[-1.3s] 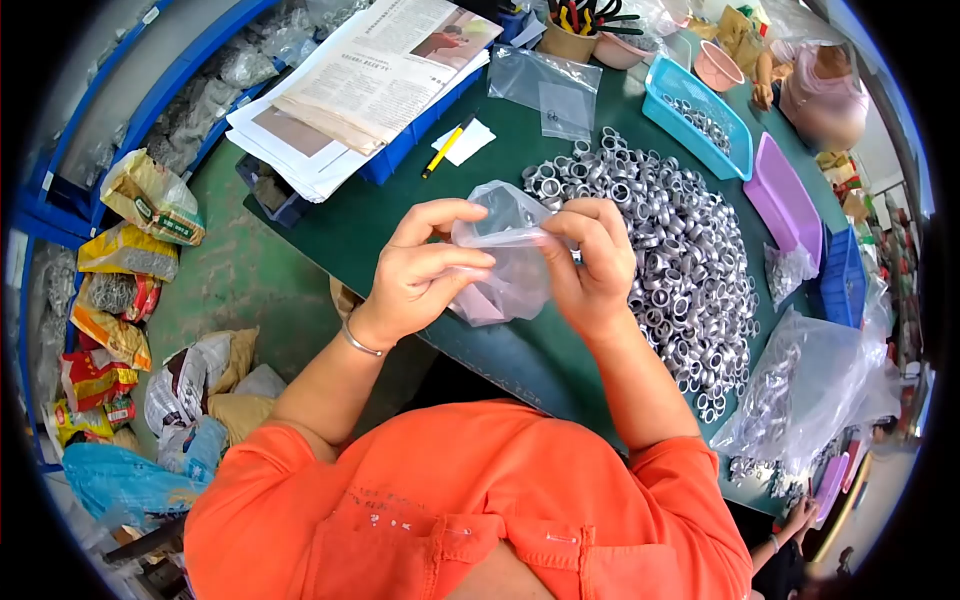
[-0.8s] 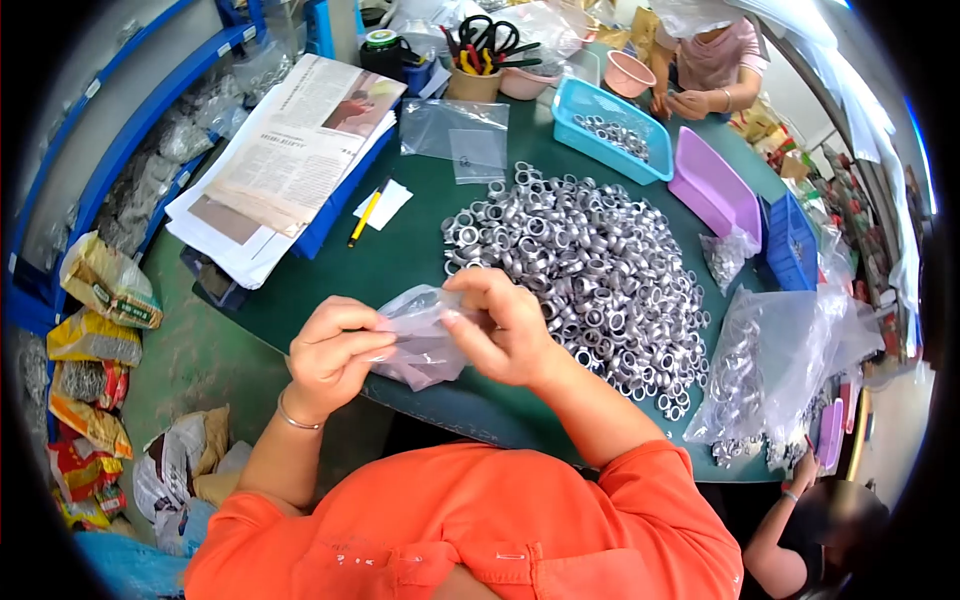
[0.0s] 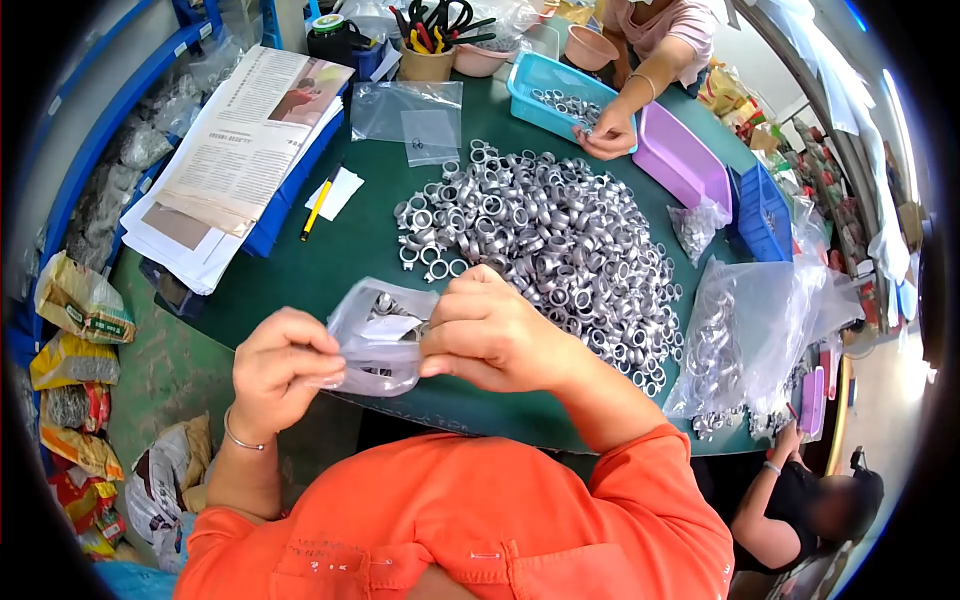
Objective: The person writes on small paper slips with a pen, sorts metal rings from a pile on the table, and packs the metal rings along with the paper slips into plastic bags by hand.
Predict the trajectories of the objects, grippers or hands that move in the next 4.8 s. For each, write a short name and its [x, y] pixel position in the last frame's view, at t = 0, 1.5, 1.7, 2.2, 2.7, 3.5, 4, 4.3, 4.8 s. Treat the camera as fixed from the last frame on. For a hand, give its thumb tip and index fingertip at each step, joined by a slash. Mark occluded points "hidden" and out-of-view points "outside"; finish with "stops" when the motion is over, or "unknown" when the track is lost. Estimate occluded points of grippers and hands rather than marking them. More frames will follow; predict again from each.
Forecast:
clear plastic bag with metal rings and paper slip: [381, 339] [325, 299] stops
small metal ring: hidden [462, 337] [465, 353] [466, 362] [465, 365] [465, 374] [458, 372] stops
left hand: [337, 366]/[335, 359] [444, 354]/[442, 322] [450, 359]/[450, 345] [450, 366]/[454, 359] [450, 368]/[455, 361] [451, 381]/[455, 368] [446, 374]/[446, 364] stops
right hand: [427, 354]/[441, 338] [467, 339]/[483, 303] [468, 354]/[485, 320] [468, 365]/[476, 352] [470, 369]/[476, 362] [467, 370]/[468, 362] [463, 379]/[465, 368] stops

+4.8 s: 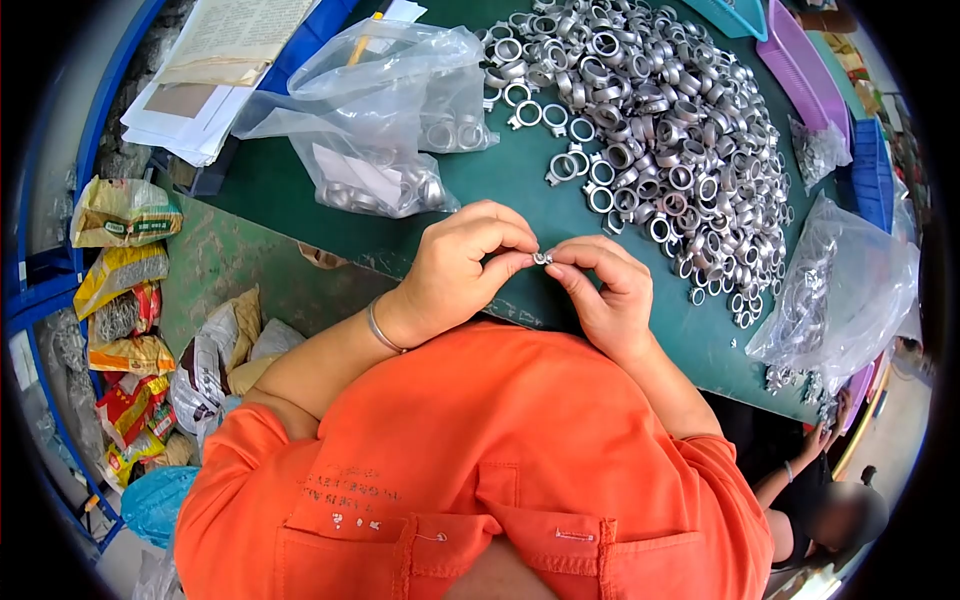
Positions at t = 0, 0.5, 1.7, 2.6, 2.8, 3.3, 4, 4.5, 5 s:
small metal ring: [542, 258] [541, 260] [543, 257] [564, 255] [565, 254] [740, 100] [801, 60] [788, 50] [809, 53]
left hand: [524, 251]/[529, 245] [524, 258]/[528, 248] [527, 266]/[529, 256] [514, 265]/[510, 256] [513, 264]/[510, 258] [516, 267]/[507, 263] [507, 262]/[500, 260] stops
right hand: [550, 266]/[554, 257] [546, 266]/[550, 257] [551, 261]/[557, 249] [561, 253]/[553, 235] [562, 251]/[554, 234] [739, 102]/[744, 88] [803, 51]/[807, 48] [792, 37]/[792, 38] [804, 48]/[808, 50]

